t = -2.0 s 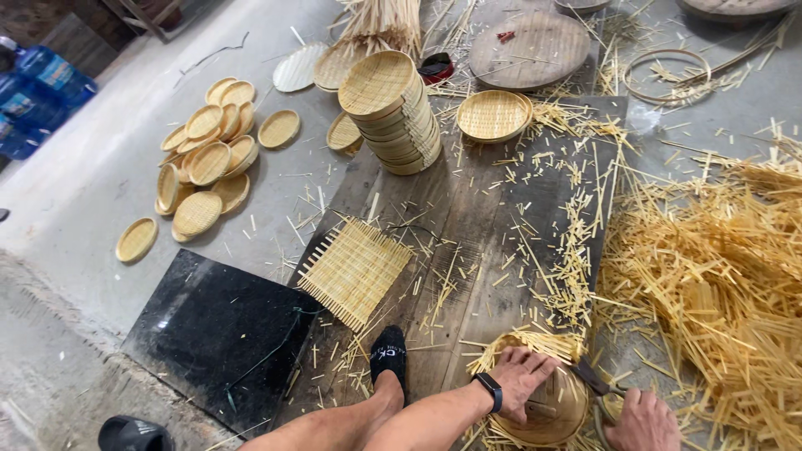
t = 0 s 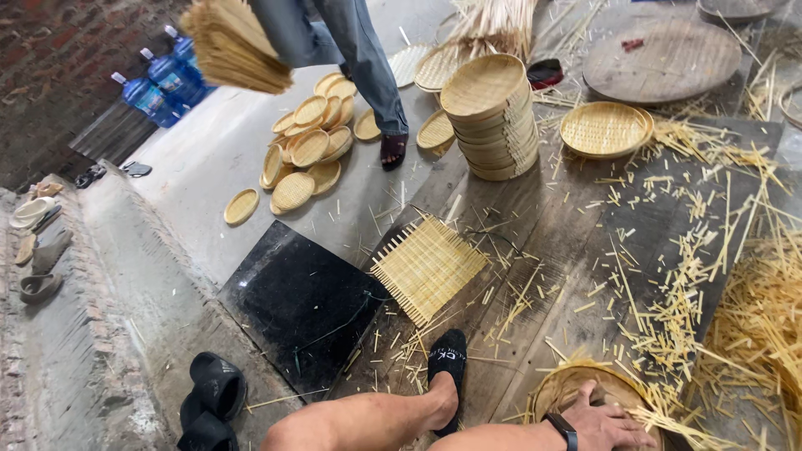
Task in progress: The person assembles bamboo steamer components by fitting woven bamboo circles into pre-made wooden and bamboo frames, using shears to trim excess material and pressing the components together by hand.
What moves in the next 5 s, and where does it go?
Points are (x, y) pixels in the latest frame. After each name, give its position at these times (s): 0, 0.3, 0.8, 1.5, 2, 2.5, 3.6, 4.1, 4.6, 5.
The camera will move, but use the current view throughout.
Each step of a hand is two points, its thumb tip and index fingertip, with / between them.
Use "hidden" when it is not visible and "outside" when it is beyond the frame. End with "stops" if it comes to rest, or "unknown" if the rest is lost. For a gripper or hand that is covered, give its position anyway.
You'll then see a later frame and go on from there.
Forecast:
large metal shears: hidden outside outside (654, 448) outside outside outside stops
round wooden mold with handle: (591, 408) (589, 422) (580, 409) (579, 410) (580, 417) (579, 426) (563, 441) (560, 442) (577, 416) (576, 419)
round woven bamboo tray: (591, 403) (590, 418) (592, 401) (593, 404) (594, 411) (596, 419) (575, 437) (571, 439) (582, 416) (577, 421)
left hand: outside/(679, 444) outside/(626, 446) outside/(592, 387) outside/(605, 413) (574, 450)/(607, 408) (550, 448)/(608, 440) (589, 395)/(581, 387) (520, 401)/(515, 393) (537, 438)/(540, 432) (537, 431)/(533, 415)
right hand: (665, 444)/(684, 439) outside outside outside outside outside outside outside outside outside

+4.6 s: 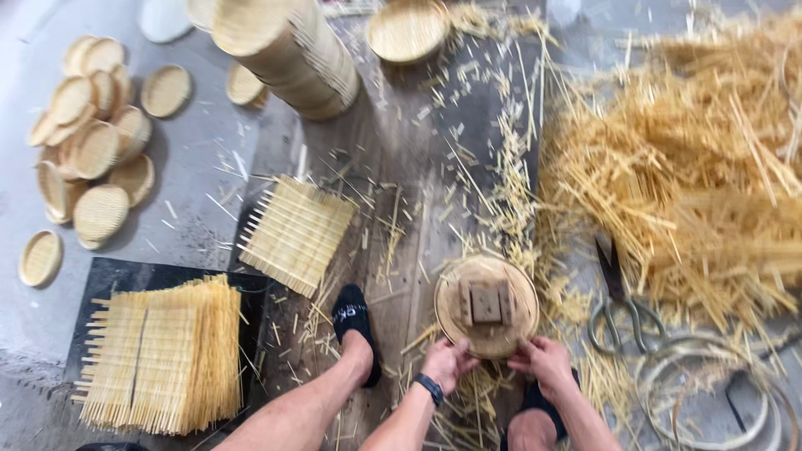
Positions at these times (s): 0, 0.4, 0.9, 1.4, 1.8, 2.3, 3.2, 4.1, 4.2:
round wooden mold with handle: (486, 306) (485, 310) (513, 322) (510, 317) (554, 328) (558, 338) (473, 314) (503, 320) hidden
round woven bamboo tray: (486, 307) (484, 314) (515, 302) (511, 295) (457, 280) (416, 83) hidden outside outside
square woven bamboo mat: (296, 234) (296, 234) (296, 234) (296, 234) (296, 234) (296, 234) (296, 234) (456, 248) (502, 305)
left hand: (464, 338)/(465, 331) (460, 334)/(453, 322) (512, 312)/(505, 291) (493, 286)/(497, 282) (414, 287)/(419, 286) (398, 134)/(404, 137) (375, 272)/(356, 264) (414, 294)/(415, 283) (446, 318)/(450, 303)
right hand: (520, 337)/(515, 339) (523, 334)/(527, 335) (508, 327)/(538, 312) (515, 324)/(537, 307) (579, 344)/(573, 319) (581, 352)/(585, 328) (514, 337)/(511, 324) (599, 304)/(563, 302) (587, 296)/(561, 298)

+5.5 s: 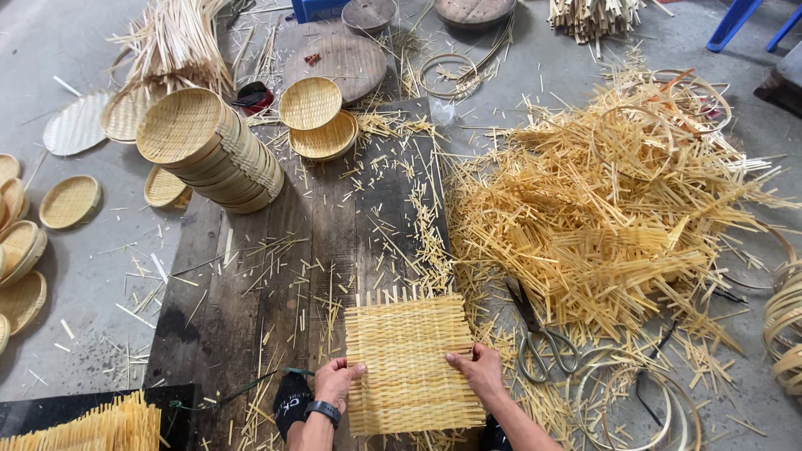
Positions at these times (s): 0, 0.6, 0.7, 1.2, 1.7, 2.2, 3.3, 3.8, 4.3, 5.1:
square woven bamboo mat: (411, 363) (410, 357) (410, 360) (413, 346) (413, 335) (397, 337) stops
thin bamboo hoop: hidden hidden hidden hidden hidden hidden (412, 316) (409, 393) (419, 437) (392, 361)
left hand: (363, 365)/(356, 363) (394, 389)/(380, 391) (401, 394)/(403, 398) (400, 377)/(399, 374) (403, 375)/(400, 374) (457, 402)/(457, 411) (317, 278)/(341, 291) (354, 310)/(367, 333) (355, 302)/(371, 358) (325, 309)/(321, 338)
right hand: (446, 357)/(456, 357) (444, 350)/(454, 350) (443, 349)/(454, 350) (442, 335)/(452, 332) (481, 326)/(498, 318) (621, 397)/(637, 409) (475, 244)/(454, 266) (375, 331)/(376, 310) (382, 353)/(385, 351) (445, 285)/(442, 313)

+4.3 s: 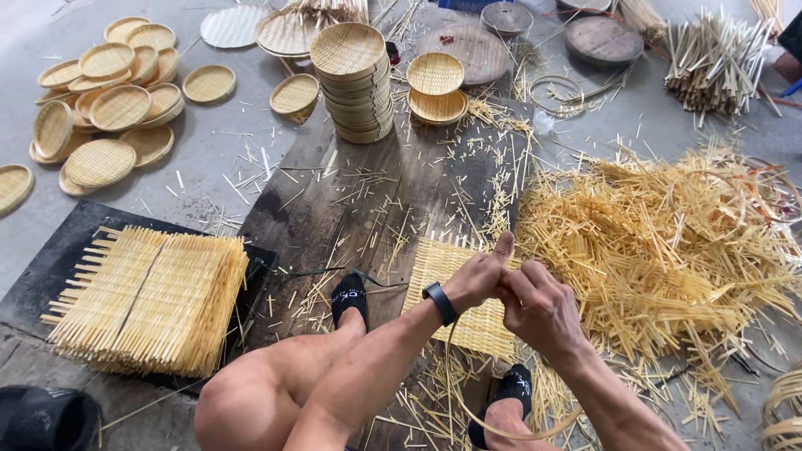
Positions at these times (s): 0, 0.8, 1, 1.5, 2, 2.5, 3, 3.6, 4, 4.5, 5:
thin bamboo hoop: (516, 357) (506, 296) (507, 298) (505, 296) (503, 307) (509, 280) (514, 275) (463, 306) (455, 297) (455, 303) (457, 308)
left hand: (507, 235)/(492, 285) (476, 231)/(461, 252) (469, 228)/(456, 248) (462, 226)/(458, 243) (474, 243)/(465, 260) (449, 226)/(447, 248) (442, 237)/(448, 255) (417, 293)/(416, 284) (413, 292)/(410, 280) (412, 294)/(408, 290) (414, 299)/(408, 297)
right hand: (505, 284)/(510, 283) (572, 257)/(557, 279) (569, 255)/(562, 285) (572, 257)/(571, 290) (561, 264)/(562, 295) (586, 250)/(577, 279) (586, 260)/(568, 277) (505, 310)/(510, 302) (497, 302)/(502, 301) (497, 307)/(502, 307) (499, 310)/(503, 310)

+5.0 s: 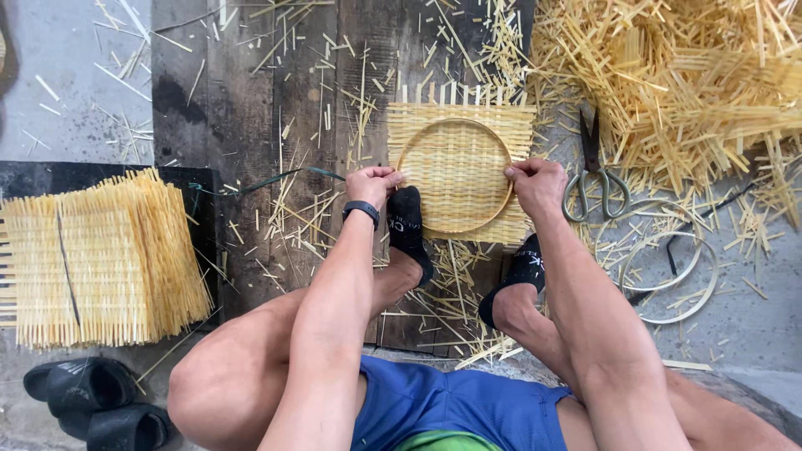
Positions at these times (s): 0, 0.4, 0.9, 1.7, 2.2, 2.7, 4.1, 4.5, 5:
large metal shears: (593, 169) (593, 169) (593, 169) (593, 169) (593, 169) (593, 169) (593, 169) (593, 169) (596, 200)
square woven bamboo mat: (459, 170) (459, 170) (459, 170) (459, 170) (456, 155) (460, 150) (456, 211) (533, 180) (494, 231)
thin bamboo hoop: (455, 175) (453, 174) (447, 190) (447, 182) (459, 174) (459, 170) (448, 211) (507, 173) hidden
left hand: (400, 174)/(393, 172) (398, 178)/(392, 174) (392, 190)/(387, 187) (393, 183)/(386, 180) (453, 123)/(452, 108) (449, 123)/(451, 115) (456, 144)/(441, 155) (483, 179)/(483, 161) (476, 240)/(449, 192)
right hand: (509, 169)/(515, 166) (506, 169)/(511, 165) (503, 182)/(509, 190) (502, 175)/(507, 169) (429, 237)/(423, 182) (433, 217)/(423, 186) (490, 152)/(489, 170) (726, 196)/(733, 200) (586, 227)/(611, 216)

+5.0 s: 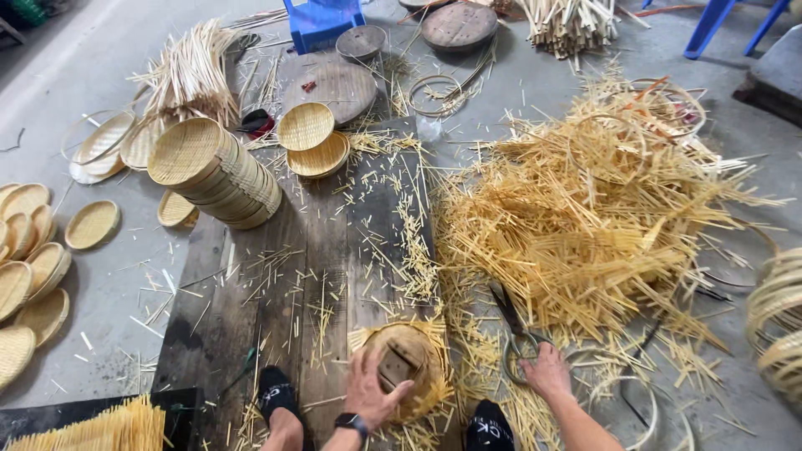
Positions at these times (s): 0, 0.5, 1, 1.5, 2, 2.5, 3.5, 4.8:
large metal shears: (518, 332) (513, 352) (486, 360) (481, 352) (477, 348) (470, 345) (468, 350) (468, 359)
round wooden mold with handle: (401, 366) (394, 340) (393, 341) (411, 355) (408, 361) (411, 354) (409, 356) (401, 365)
square woven bamboo mat: (401, 368) (396, 343) (393, 339) (408, 358) (406, 361) (408, 353) (407, 356) (401, 364)
left hand: (410, 386)/(378, 346) (412, 362)/(393, 317) (417, 358)/(395, 319) (422, 382)/(425, 343) (411, 385)/(430, 360) (432, 365)/(398, 321) (417, 386)/(430, 337) (423, 387)/(429, 370)
right hand: (520, 359)/(538, 344) (513, 379)/(514, 369) (478, 374)/(501, 358) (484, 352)/(496, 346) (476, 352)/(495, 342) (473, 353)/(495, 342) (478, 344)/(486, 338) (472, 361)/(487, 349)

